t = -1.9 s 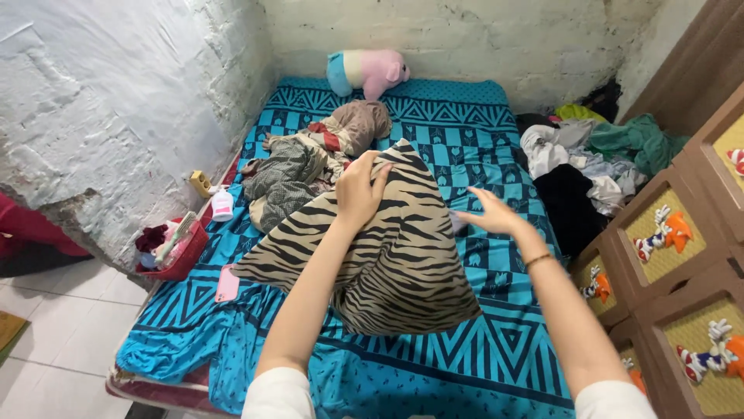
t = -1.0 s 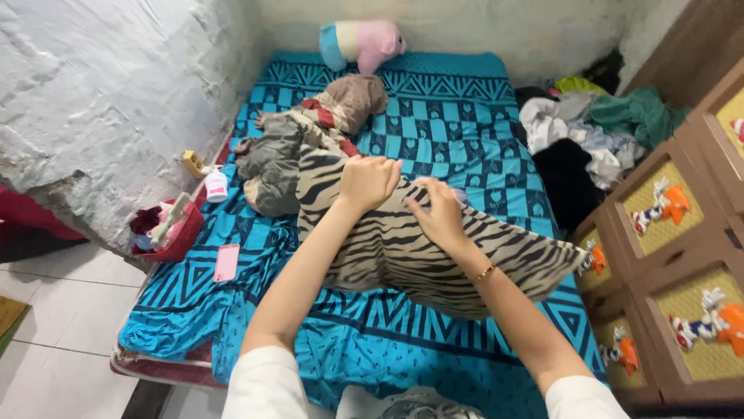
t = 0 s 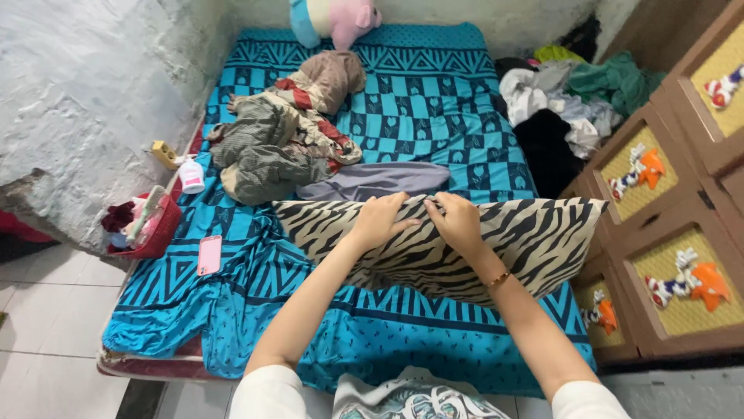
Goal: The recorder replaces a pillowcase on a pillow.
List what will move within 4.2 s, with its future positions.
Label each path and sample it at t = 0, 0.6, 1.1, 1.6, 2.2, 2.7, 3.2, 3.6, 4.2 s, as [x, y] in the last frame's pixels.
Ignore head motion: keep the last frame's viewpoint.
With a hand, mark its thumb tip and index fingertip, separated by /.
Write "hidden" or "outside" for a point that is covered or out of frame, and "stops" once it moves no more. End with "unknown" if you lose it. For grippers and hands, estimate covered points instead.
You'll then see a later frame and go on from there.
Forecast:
tiger-striped pillow: [432, 247] [397, 264] [400, 285] [402, 304] [401, 295] [400, 298] [400, 288] [395, 212] [403, 225]
left hand: [420, 224]/[406, 201] [398, 237]/[385, 214] [365, 281]/[350, 256] [338, 327]/[330, 309] [328, 305]/[318, 302] [308, 330]/[283, 314] [285, 308]/[279, 284] [247, 194]/[235, 196] [234, 174]/[224, 181]
right hand: [427, 202]/[436, 205] [478, 232]/[485, 240] [443, 246]/[455, 254] [437, 252]/[451, 255] [487, 259]/[493, 240] [485, 268]/[489, 243] [508, 251]/[513, 239] [547, 167]/[558, 156] [560, 168]/[571, 156]

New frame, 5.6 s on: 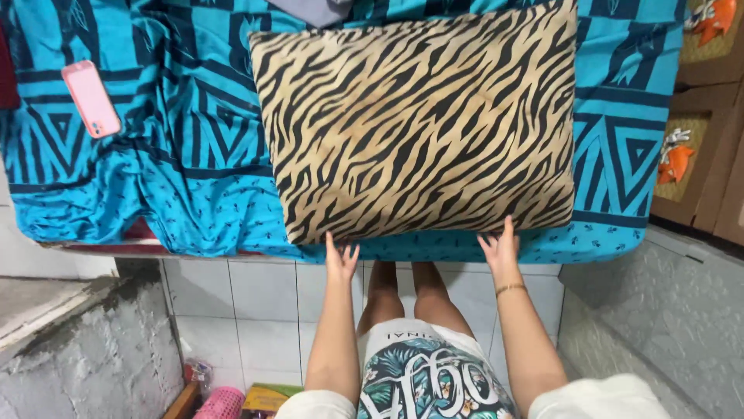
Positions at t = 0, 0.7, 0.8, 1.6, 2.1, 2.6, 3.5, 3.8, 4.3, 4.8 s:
left hand: [327, 229]/[335, 230] [297, 181]/[309, 171] [300, 176]/[312, 171] [376, 208]/[362, 203] [397, 180]/[395, 157] [385, 120]/[378, 89] [387, 115]/[378, 84] [405, 104]/[396, 74] [451, 76]/[451, 44] [445, 79]/[444, 50]
right hand: [509, 214]/[505, 215] [560, 159]/[550, 141] [548, 154]/[534, 137] [455, 201]/[469, 190] [431, 148]/[435, 132] [361, 41]/[361, 31] [614, 22]/[619, 23] [644, 12]/[631, 12] [528, 7]/[533, 8] outside

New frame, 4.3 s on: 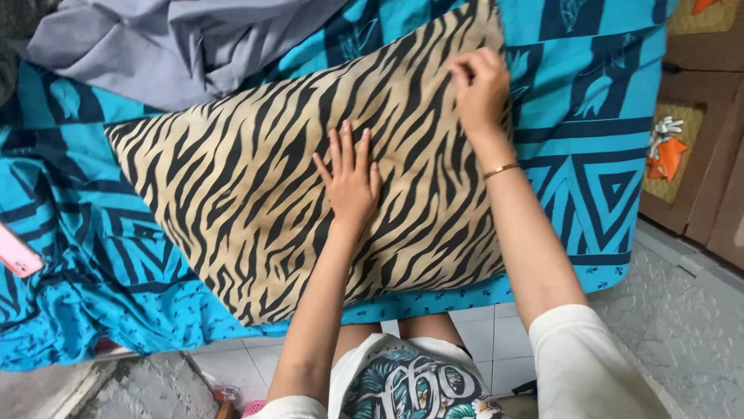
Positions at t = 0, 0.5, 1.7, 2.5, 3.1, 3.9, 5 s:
tiger-striped pillow: [349, 180] [349, 180] [349, 180] [349, 180] [349, 180] [349, 180] [359, 165]
left hand: [373, 163]/[365, 128] [370, 160]/[362, 127] [374, 157]/[360, 122] [357, 131]/[342, 96] [339, 192]/[322, 165] [274, 263]/[255, 244] [264, 303]/[273, 289]
right hand: [451, 63]/[457, 65] [560, 4]/[561, 2] unknown

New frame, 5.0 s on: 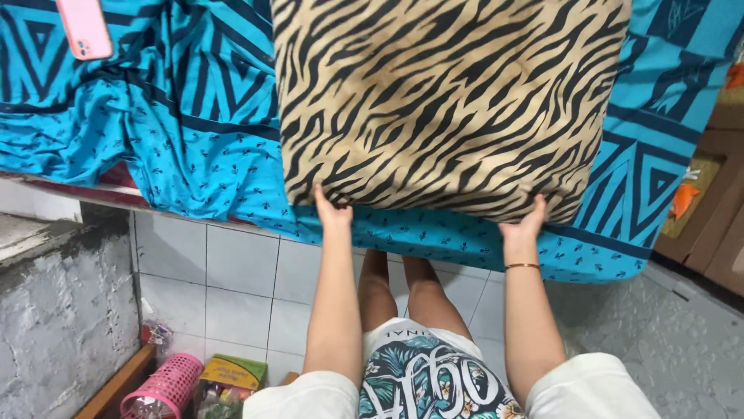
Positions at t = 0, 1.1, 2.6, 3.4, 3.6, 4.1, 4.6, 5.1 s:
tiger-striped pillow: [442, 99] [490, 111] [506, 126] stops
grey pillowcase: outside outside outside outside [403, 6] [380, 60] [386, 68] [375, 73]
left hand: [315, 181]/[320, 180] [337, 178]/[350, 180] [369, 113]/[353, 84] [338, 104]/[340, 91] [352, 130]/[351, 118] [313, 182]/[308, 174] [377, 204]/[360, 197] [332, 199]/[331, 196]
right hand: [544, 189]/[526, 179] [640, 213]/[631, 197] outside [382, 90]/[388, 64] [398, 179]/[402, 148] [366, 244]/[367, 216] [422, 174]/[428, 148] [451, 112]/[453, 108]

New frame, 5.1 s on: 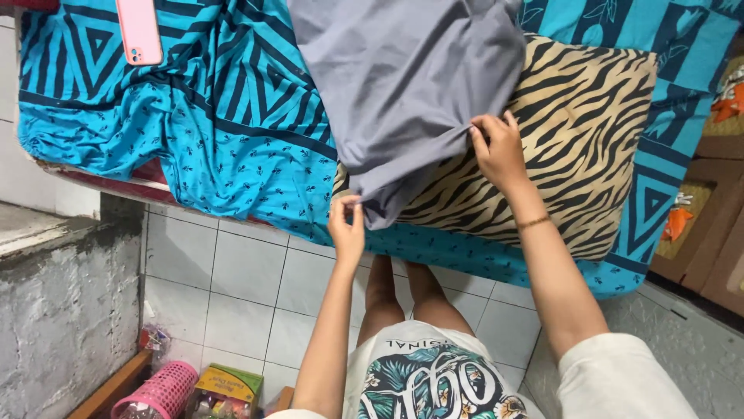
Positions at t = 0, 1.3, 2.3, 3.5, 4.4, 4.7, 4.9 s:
grey pillowcase: [407, 93] [426, 114] [430, 121] [428, 138] [427, 127] [439, 133] [450, 149]
left hand: [358, 203]/[357, 200] [391, 212]/[381, 190] [393, 222]/[383, 192] [375, 145]/[342, 124] [406, 198]/[404, 190] [362, 199]/[360, 193] [318, 190]/[314, 188]
right hand: [472, 128]/[474, 125] [499, 163]/[500, 159] [487, 178]/[489, 158] [452, 183]/[451, 176] [455, 162]/[459, 161] [532, 137]/[530, 145] [592, 124]/[585, 136]

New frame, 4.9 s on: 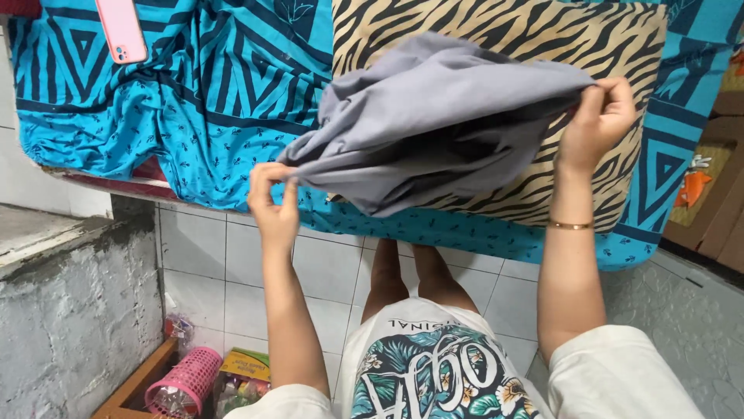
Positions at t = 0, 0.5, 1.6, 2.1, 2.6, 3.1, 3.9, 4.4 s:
grey pillowcase: [428, 122] [420, 125] [415, 134] [416, 114] [417, 129] [421, 139] [421, 138] [411, 152]
left hand: [302, 176]/[297, 174] [401, 168]/[407, 152] [308, 184]/[304, 178] [395, 150]/[395, 132] [332, 130]/[331, 122] [373, 163]/[369, 151] [370, 148]/[374, 124] [374, 159]/[375, 148]
right hand: [589, 83]/[581, 97] [465, 129]/[461, 124] [535, 80]/[547, 84] [417, 155]/[427, 135] [531, 141]/[534, 140] [502, 145]/[501, 140] [443, 183]/[446, 173] [437, 179]/[439, 159]

